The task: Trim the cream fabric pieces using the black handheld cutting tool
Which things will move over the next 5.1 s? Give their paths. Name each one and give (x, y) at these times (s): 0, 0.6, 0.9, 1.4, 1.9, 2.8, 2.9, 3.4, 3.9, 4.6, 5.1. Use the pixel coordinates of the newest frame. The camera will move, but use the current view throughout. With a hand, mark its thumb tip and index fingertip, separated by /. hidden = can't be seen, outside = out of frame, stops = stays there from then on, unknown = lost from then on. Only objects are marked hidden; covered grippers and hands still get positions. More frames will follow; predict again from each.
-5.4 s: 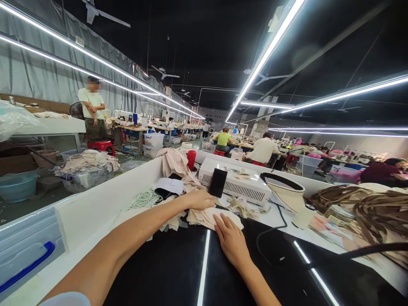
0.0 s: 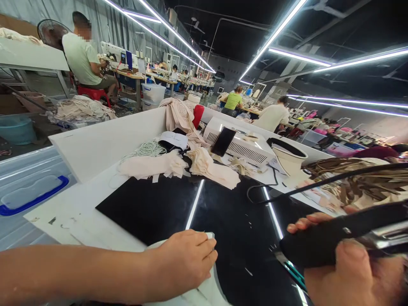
black handheld cutting tool: (354, 235) (287, 198) (281, 196) (283, 195) (283, 196) (285, 196) (283, 195) (281, 198) (276, 197) (360, 254) (375, 272)
cream fabric piece: (201, 287) (206, 280) (211, 283) (211, 283) (210, 283) (210, 280) (210, 280) (210, 280) (210, 278) (208, 252) (177, 229)
left hand: (212, 270)/(214, 257) (218, 281)/(216, 254) (216, 281)/(215, 257) (217, 279)/(214, 256) (215, 278)/(214, 256) (215, 274)/(213, 255) (216, 273)/(213, 254) (218, 270)/(213, 255) (216, 273)/(211, 254) (209, 239)/(212, 231) (225, 272)/(222, 265)
right hand: (328, 231)/(348, 214) (272, 201)/(278, 191) (268, 203)/(271, 190) (273, 205)/(272, 192) (270, 207)/(272, 192) (273, 204)/(273, 192) (270, 206)/(272, 193) (263, 204)/(269, 192) (260, 206)/(267, 192) (334, 256)/(328, 231) (317, 262)/(317, 238)

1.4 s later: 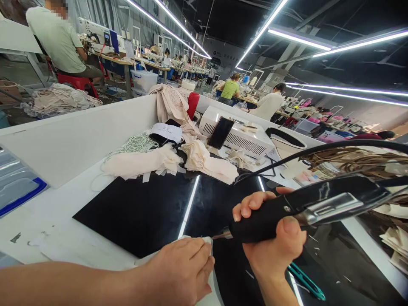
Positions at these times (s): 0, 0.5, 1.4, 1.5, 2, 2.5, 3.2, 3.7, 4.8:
black handheld cutting tool: (306, 207) (307, 209) (311, 209) (309, 209) (307, 213) (302, 214) hidden hidden hidden
cream fabric piece: (209, 289) (209, 289) (208, 287) (209, 288) (208, 288) (208, 285) (206, 257) (171, 233) (169, 234)
left hand: (216, 284)/(212, 259) (214, 283)/(212, 259) (214, 280)/(211, 259) (215, 279)/(211, 258) (217, 277)/(211, 259) (214, 279)/(209, 258) (206, 242)/(210, 233) (225, 277)/(221, 268) (216, 279)/(218, 275)
right hand: (284, 212)/(279, 192) (282, 216)/(280, 193) (286, 213)/(282, 193) (282, 215)/(280, 194) (273, 211)/(277, 194) (270, 216)/(274, 194) (373, 287)/(352, 242) (346, 290)/(336, 251) (355, 288)/(342, 249)

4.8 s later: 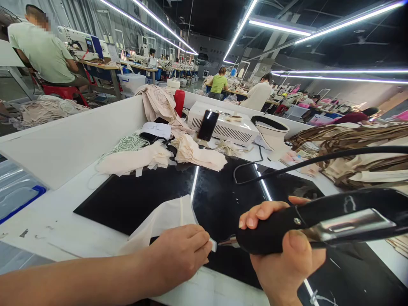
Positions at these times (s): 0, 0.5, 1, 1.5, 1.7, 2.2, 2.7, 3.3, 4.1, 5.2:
black handheld cutting tool: (322, 222) (321, 219) (323, 219) (329, 223) (328, 226) (318, 215) (313, 214) (307, 213) (301, 209) (308, 223)
cream fabric piece: (164, 221) (166, 219) (165, 215) (164, 214) (164, 213) (165, 214) (164, 215) (165, 216) (163, 216) (171, 211)
left hand: (208, 252)/(211, 249) (206, 252)/(206, 250) (207, 244)/(207, 246) (209, 243)/(208, 241) (209, 237)/(207, 243) (208, 238)/(201, 245) (202, 238)/(200, 246) (207, 242)/(206, 247) (206, 244)/(204, 246) (192, 245)/(193, 247)
right hand: (290, 222)/(292, 202) (284, 220)/(289, 199) (287, 222)/(289, 199) (291, 222)/(291, 199) (291, 228)/(292, 204) (281, 214)/(287, 195) (279, 216)/(286, 197) (274, 215)/(278, 196) (269, 207)/(277, 194) (276, 221)/(285, 202)

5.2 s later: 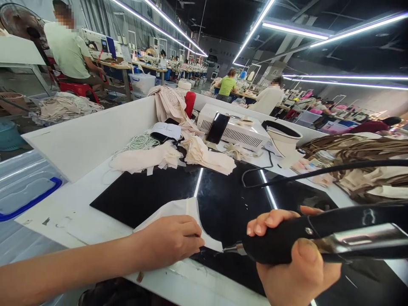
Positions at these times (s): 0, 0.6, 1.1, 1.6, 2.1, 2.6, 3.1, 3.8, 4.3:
black handheld cutting tool: (331, 235) (320, 226) (323, 227) (304, 215) (319, 222) (323, 233) (339, 237) (324, 221) (305, 198)
cream fabric piece: (180, 211) (180, 210) (180, 211) (180, 211) (179, 210) (179, 210) (179, 210) (197, 225) (193, 230)
left hand: (201, 247)/(202, 248) (201, 248)/(199, 250) (201, 248)/(201, 253) (198, 247)/(201, 252) (197, 246)/(200, 252) (197, 246)/(203, 253) (197, 246)/(200, 253) (186, 229)/(193, 229) (189, 226)/(188, 232)
right hand: (297, 230)/(304, 211) (282, 217)/(296, 204) (284, 218)/(297, 205) (265, 210)/(277, 196) (280, 215)/(291, 201) (281, 227)/(291, 207) (292, 230)/(302, 211) (281, 212)/(298, 202) (274, 191)/(281, 193)

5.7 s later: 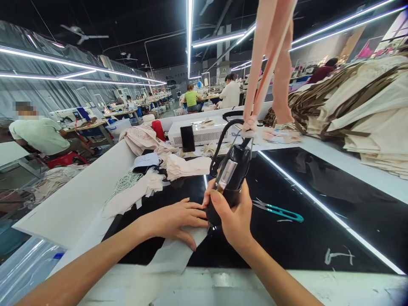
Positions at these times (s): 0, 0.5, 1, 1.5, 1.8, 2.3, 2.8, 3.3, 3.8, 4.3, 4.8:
black handheld cutting tool: hidden (227, 184) (224, 190) (219, 192) (224, 187) (226, 185) (232, 185) (242, 185) (253, 197) (258, 206) (249, 206)
cream fabric piece: (178, 249) (177, 252) (176, 253) (176, 254) (181, 253) (190, 242) (197, 243) (196, 250) (199, 251) (198, 253) (195, 260)
left hand: (201, 253)/(214, 235) (200, 253)/(212, 237) (198, 253)/(212, 237) (198, 254)/(214, 236) (198, 245)/(201, 224) (186, 248)/(194, 248) (180, 253)/(195, 253) (191, 225)/(202, 224) (194, 226)/(199, 227) (191, 230)/(196, 231) (189, 238)/(194, 238)

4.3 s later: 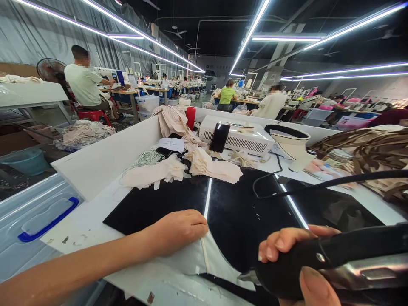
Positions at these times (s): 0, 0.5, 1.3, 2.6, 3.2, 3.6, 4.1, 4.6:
black handheld cutting tool: (344, 265) (324, 256) (267, 193) (286, 205) (276, 203) (288, 210) (312, 220) (351, 260)
cream fabric piece: (203, 258) (200, 264) (197, 263) (203, 270) (199, 270) (200, 270) (200, 269) (212, 271)
left hand: (201, 231)/(205, 234) (199, 239)/(203, 241) (199, 240)/(204, 242) (198, 248)/(202, 253) (200, 250)/(203, 254) (198, 249)/(203, 252) (199, 250)/(203, 252) (207, 263)/(212, 267)
right hand: (300, 254)/(313, 232) (297, 253)/(304, 226) (239, 191)/(251, 182) (249, 203)/(263, 191) (240, 202)/(254, 192) (248, 206)/(262, 195) (267, 216)/(278, 202) (293, 245)/(307, 227)

